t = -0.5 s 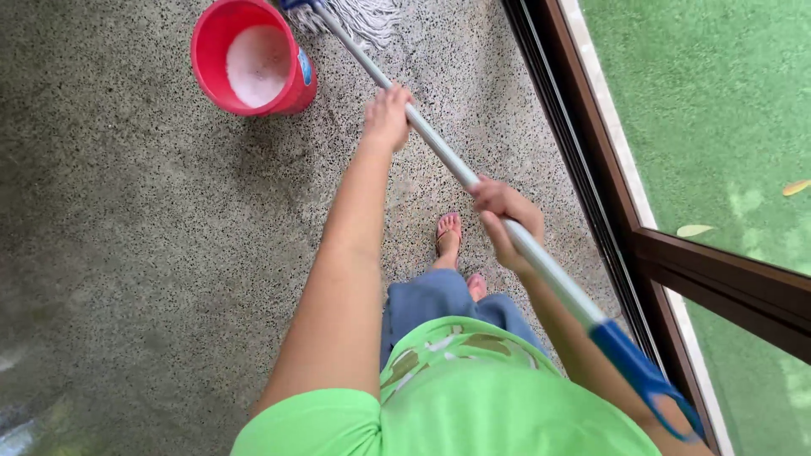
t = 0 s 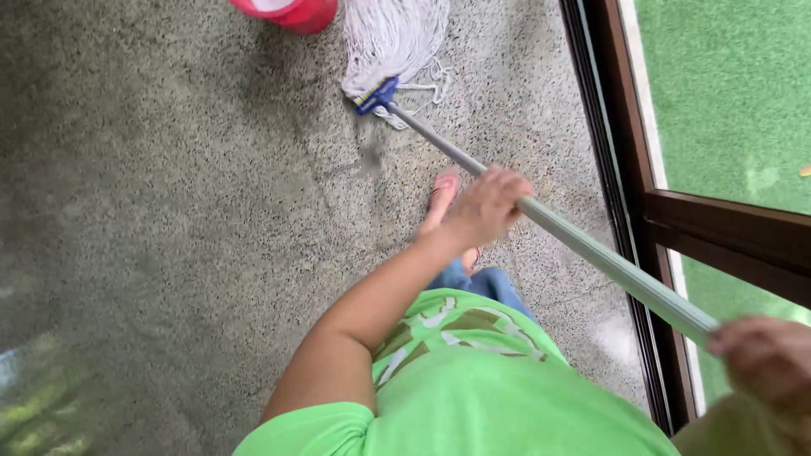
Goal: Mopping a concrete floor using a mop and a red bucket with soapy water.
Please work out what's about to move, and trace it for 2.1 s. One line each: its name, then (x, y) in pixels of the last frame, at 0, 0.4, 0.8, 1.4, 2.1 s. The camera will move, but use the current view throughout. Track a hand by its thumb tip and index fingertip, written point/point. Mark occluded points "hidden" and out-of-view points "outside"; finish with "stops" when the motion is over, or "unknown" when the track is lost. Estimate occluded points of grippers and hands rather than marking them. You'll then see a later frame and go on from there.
string mop with gray and blue handle: (474, 167) (342, 172) (215, 100) (211, 233) (118, 188)
left hand: (521, 208)/(523, 190) (368, 165)/(363, 154) (247, 107)/(239, 80) (304, 237)/(289, 222) (174, 177)/(166, 165)
right hand: (768, 410)/(745, 403) (412, 289)/(435, 293) (221, 172)/(230, 174) (217, 422)/(258, 418) (112, 274)/(112, 268)

